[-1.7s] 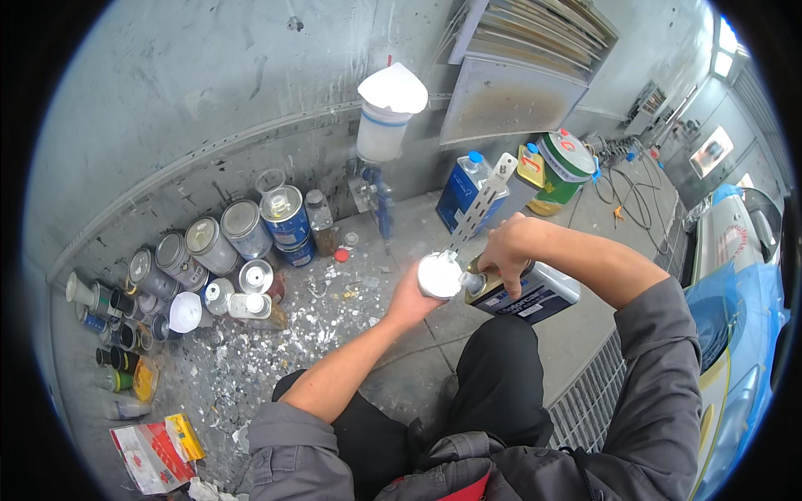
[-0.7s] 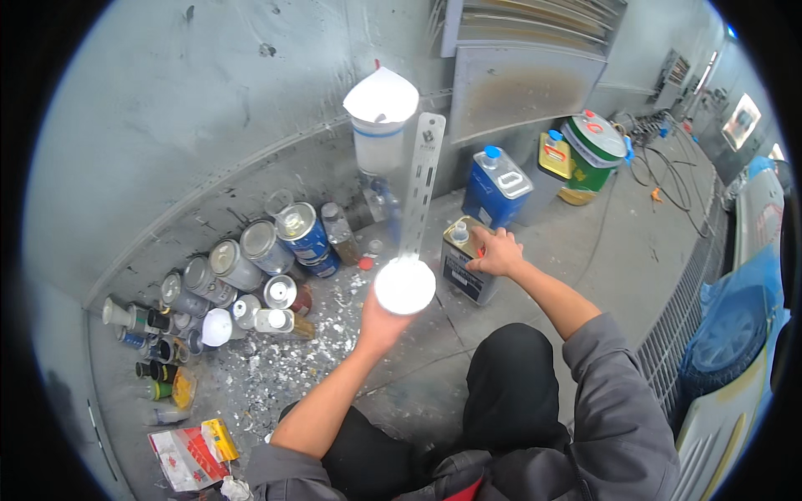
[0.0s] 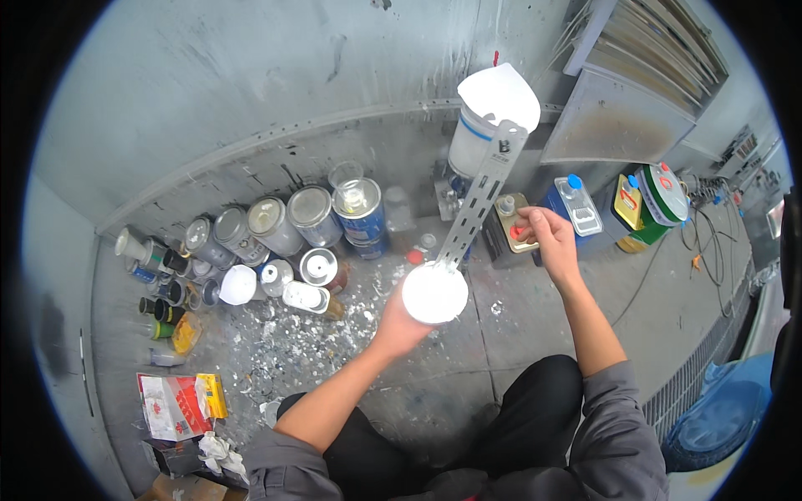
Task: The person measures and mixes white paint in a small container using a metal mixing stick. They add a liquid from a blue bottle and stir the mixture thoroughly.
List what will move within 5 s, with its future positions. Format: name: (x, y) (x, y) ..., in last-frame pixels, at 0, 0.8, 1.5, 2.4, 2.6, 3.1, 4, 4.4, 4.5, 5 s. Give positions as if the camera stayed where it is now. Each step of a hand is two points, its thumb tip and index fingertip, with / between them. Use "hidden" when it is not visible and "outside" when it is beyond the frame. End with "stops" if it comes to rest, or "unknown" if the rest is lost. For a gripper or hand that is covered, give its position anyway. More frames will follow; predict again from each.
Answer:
small cup of white paint: (435, 294) (441, 274) (450, 278) (450, 282) (448, 276) (444, 275) (438, 271) stops
slotted metal mixing stick: (484, 194) (492, 247) (506, 215) (510, 213) (507, 211) (509, 207) (501, 207) (505, 201) (498, 205) (500, 209)
left hand: (448, 319)/(426, 271) (459, 298)/(436, 252) (465, 306)/(444, 256) (462, 309)/(444, 256) (462, 302)/(442, 252) (459, 301)/(439, 254) (454, 295)/(432, 251) stops
right hand: (527, 214)/(518, 209) (456, 275)/(448, 258) (476, 247)/(473, 236) (482, 239)/(477, 226) (477, 242)/(474, 232) (484, 230)/(479, 224) (471, 232)/(468, 225) (474, 225)/(472, 215) (468, 232)/(466, 223) (468, 232)/(466, 225)

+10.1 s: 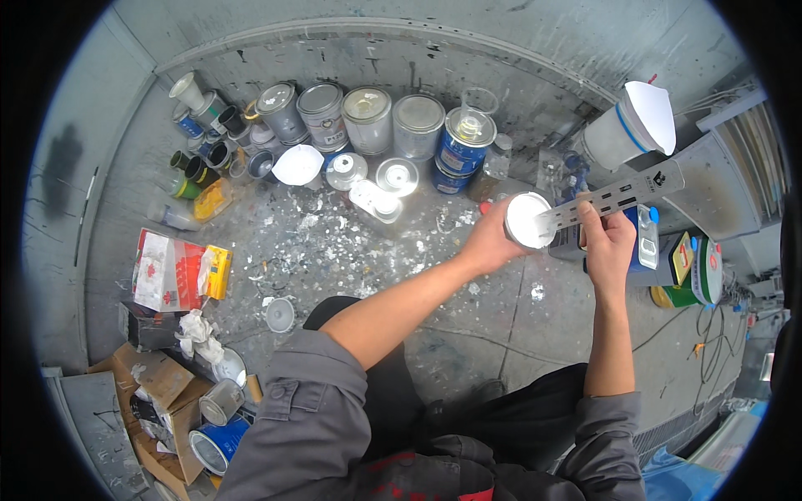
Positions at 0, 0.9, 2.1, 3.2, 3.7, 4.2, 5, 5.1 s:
slotted metal mixing stick: (610, 199) (610, 192) (613, 193) (629, 191) (630, 190) (615, 192) (623, 188) (626, 182)
right hand: (583, 203)/(580, 201) (578, 203)/(573, 200) (579, 204)/(576, 196) (598, 196)/(593, 189) (604, 192)/(598, 184) (578, 204)/(576, 194) (593, 194)/(589, 184) (598, 188)/(594, 180)

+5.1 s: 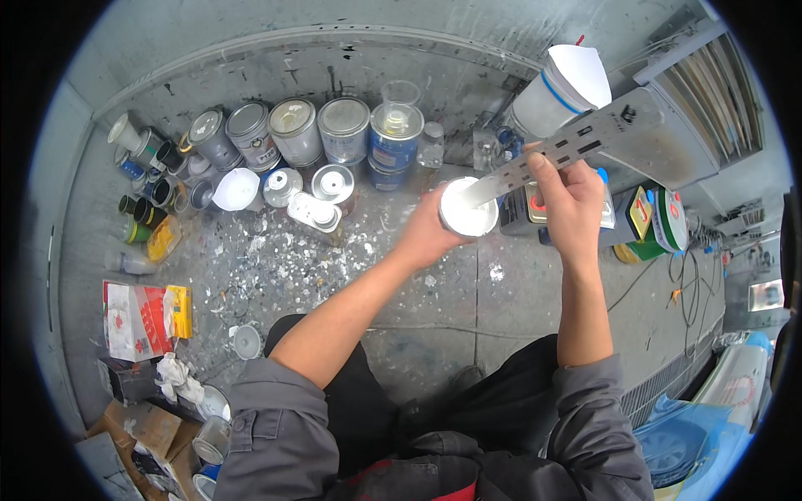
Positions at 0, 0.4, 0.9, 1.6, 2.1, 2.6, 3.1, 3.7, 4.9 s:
slotted metal mixing stick: (561, 148) (556, 165) (550, 166) (550, 145) (562, 166) (541, 190) (553, 162) (546, 200) (569, 162)
right hand: (532, 159)/(527, 152) (520, 178)/(516, 171) (513, 180)/(511, 173) (515, 166)/(514, 162) (520, 183)/(513, 173) (501, 204)/(493, 192) (517, 178)/(513, 173) (504, 216)/(496, 203) (547, 163)/(540, 153)

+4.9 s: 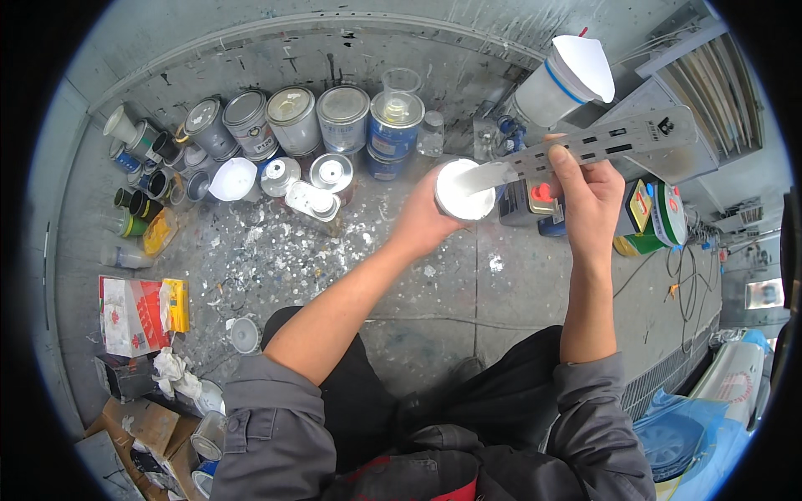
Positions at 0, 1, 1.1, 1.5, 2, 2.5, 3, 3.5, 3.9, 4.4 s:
slotted metal mixing stick: (574, 149) (556, 144) (555, 144) (556, 137) (567, 132) (569, 141) (560, 145) (552, 152) (554, 140) (561, 133)
right hand: (552, 150)/(545, 140) (516, 163)/(514, 157) (517, 161)/(514, 154) (519, 153)/(518, 146) (540, 139)/(534, 133) (539, 150)/(533, 143) (522, 162)/(519, 157) (509, 169)/(507, 161) (516, 162)/(516, 156) (527, 148)/(525, 144)

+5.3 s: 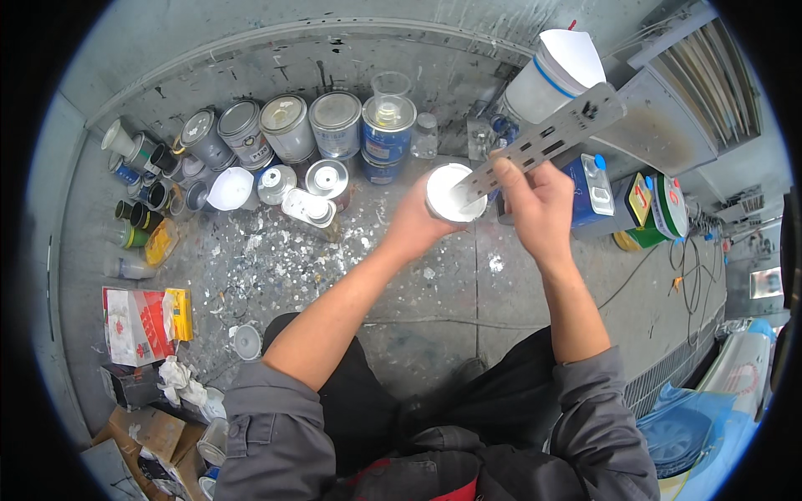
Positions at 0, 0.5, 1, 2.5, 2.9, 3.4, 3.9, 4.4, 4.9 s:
slotted metal mixing stick: (541, 142) (545, 145) (547, 140) (562, 135) (561, 140) (537, 144) (550, 140) (551, 140) (556, 136)
right hand: (503, 162)/(501, 160) (505, 162)/(506, 171) (508, 159)/(510, 164) (531, 142)/(527, 143) (527, 148)/(521, 146) (497, 171)/(496, 162) (509, 164)/(511, 165) (512, 158)/(513, 157) (520, 150)/(516, 144)

